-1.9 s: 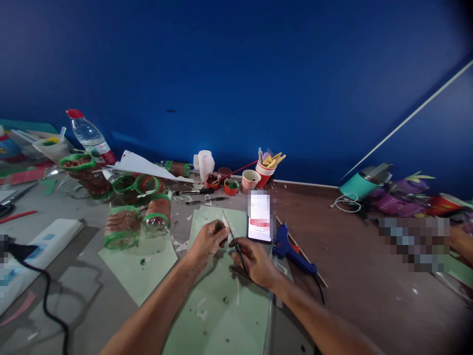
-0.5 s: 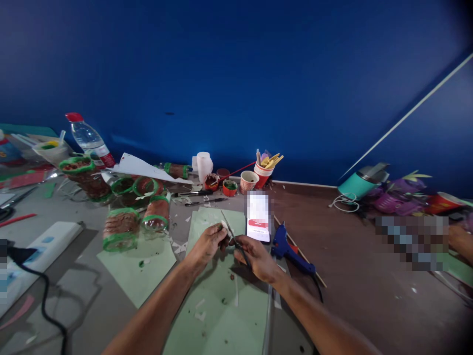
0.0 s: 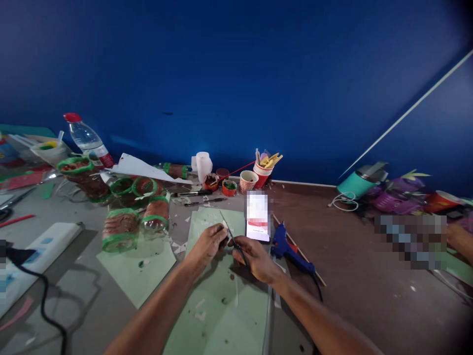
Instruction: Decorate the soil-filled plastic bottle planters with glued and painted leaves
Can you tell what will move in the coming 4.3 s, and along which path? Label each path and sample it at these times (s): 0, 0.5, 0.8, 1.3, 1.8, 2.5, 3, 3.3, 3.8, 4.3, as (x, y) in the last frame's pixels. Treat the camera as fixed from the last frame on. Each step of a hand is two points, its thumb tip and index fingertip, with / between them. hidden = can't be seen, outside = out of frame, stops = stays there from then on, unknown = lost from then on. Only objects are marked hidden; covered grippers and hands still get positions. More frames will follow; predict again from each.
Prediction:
black-handled scissors: (235, 244) (234, 244) (234, 244) (234, 243) (234, 243) (235, 240) (234, 241) (230, 245) (227, 253) (223, 258)
small white paper leaf: (225, 228) (224, 230) (225, 231) (224, 231) (224, 231) (219, 221) (214, 217) (213, 217) (211, 218) (209, 218)
left hand: (229, 230)/(224, 242) (228, 232)/(221, 241) (228, 234)/(222, 242) (229, 236)/(221, 244) (227, 235)/(221, 244) (225, 223)/(221, 234) (221, 219)/(217, 226) (219, 219)/(215, 225) stops
right hand: (229, 253)/(229, 252) (226, 256)/(229, 254) (227, 257)/(230, 254) (227, 257)/(231, 255) (229, 256)/(232, 257) (232, 247)/(231, 239) (236, 254)/(235, 241) (232, 257)/(234, 243) (231, 258)/(234, 253) (235, 244)/(235, 248)

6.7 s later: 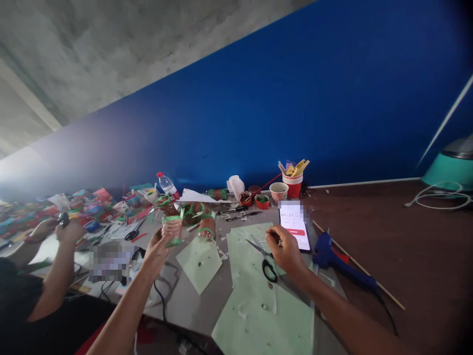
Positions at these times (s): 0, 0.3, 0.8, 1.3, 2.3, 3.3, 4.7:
small white paper leaf: hidden hidden (261, 231) (271, 220) (265, 224) (266, 225) (263, 229)
green-trimmed bottle planter: (172, 231) (179, 231) (245, 227) (253, 219) (250, 221) (233, 216) (247, 216)
left hand: (174, 232)/(173, 229) (178, 236)/(178, 224) (253, 240)/(231, 216) (252, 229)/(243, 214) (249, 228)/(240, 217) (235, 221)/(225, 212) (213, 236)/(202, 218)
right hand: (268, 234)/(268, 238) (267, 235)/(267, 238) (264, 240)/(267, 238) (271, 228)/(274, 227) (267, 230)/(270, 232) (269, 230)/(270, 232) (264, 233)/(267, 236)

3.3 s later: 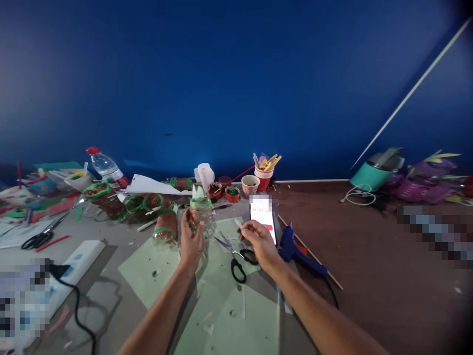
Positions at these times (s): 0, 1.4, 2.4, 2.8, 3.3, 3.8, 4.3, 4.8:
small white paper leaf: (239, 224) (236, 229) (238, 233) (239, 235) (238, 234) (238, 233) (237, 233) (232, 257)
green-trimmed bottle planter: (201, 215) (218, 214) stops
green-trimmed bottle planter: (166, 227) (173, 225) (235, 229) (207, 222) (197, 223) stops
green-trimmed bottle planter: (154, 203) (154, 203) (154, 203) (154, 203) (154, 203) (152, 216) (157, 231) (204, 258)
left hand: (202, 220)/(190, 208) (174, 239)/(158, 217) (239, 253)/(235, 228) (205, 238)/(197, 222) (177, 244)/(175, 222) (151, 217)/(146, 214) (134, 234)/(139, 226) (186, 233)/(192, 233)
right hand: (242, 230)/(242, 231) (237, 234)/(239, 236) (256, 233)/(254, 232) (242, 240)/(244, 239) (241, 238)/(241, 238) (240, 240)/(240, 238) (239, 238)/(242, 239) (236, 263)/(234, 258)

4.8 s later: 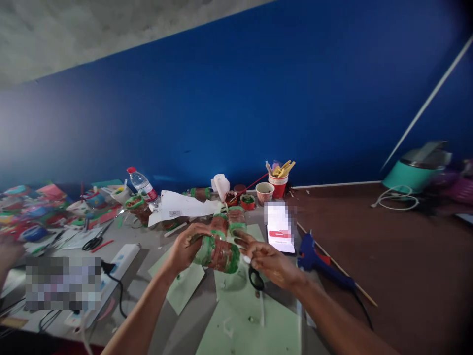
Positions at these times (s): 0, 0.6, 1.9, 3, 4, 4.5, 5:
small white paper leaf: (247, 259) (244, 251) (251, 238) stops
green-trimmed bottle planter: (220, 226) hidden hidden (219, 224) hidden hidden (203, 220)
green-trimmed bottle planter: (218, 254) (233, 237) (239, 222) (243, 222) (240, 223) stops
left hand: (205, 236)/(210, 237) (203, 213)/(204, 202) (235, 238)/(242, 223) (223, 230)/(211, 218) unknown
right hand: (251, 265)/(249, 261) (247, 258)/(248, 254) (253, 243)/(257, 244) stops

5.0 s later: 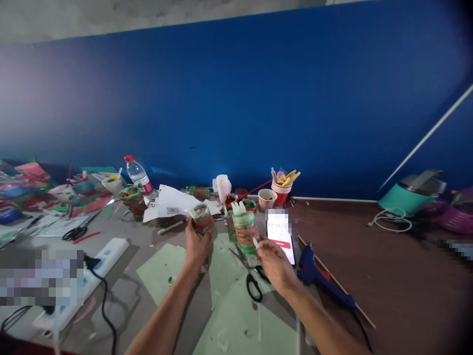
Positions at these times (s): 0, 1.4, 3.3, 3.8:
green-trimmed bottle planter: (202, 221) (213, 231) (221, 234) (223, 235)
green-trimmed bottle planter: (245, 231) (246, 231) hidden (256, 227)
left hand: (209, 229)/(196, 215) (203, 227)/(211, 224) (214, 233)/(216, 233) (216, 234)/(218, 234)

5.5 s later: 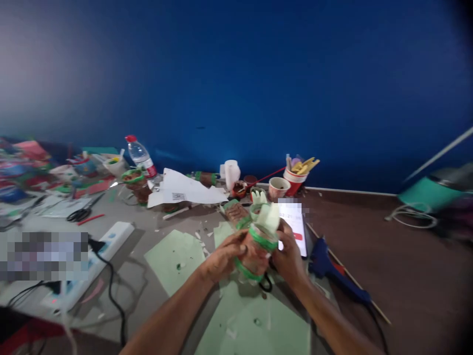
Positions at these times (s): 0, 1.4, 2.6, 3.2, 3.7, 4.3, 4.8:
small white paper leaf: hidden (267, 235) (257, 251) (258, 248) stops
green-trimmed bottle planter: (257, 252) (245, 231) (257, 237) stops
left hand: (249, 248)/(258, 233) (237, 230)/(241, 222) (249, 246)/(251, 222) (254, 247)/(257, 228) (252, 244)/(252, 226) (257, 250)/(259, 227) (253, 247)/(260, 233)
right hand: (269, 241)/(269, 239) (276, 242)/(275, 244) (271, 257)/(267, 259) (266, 251)/(268, 253) (269, 252)/(268, 254) (268, 250)/(269, 253) (265, 248)/(270, 250)

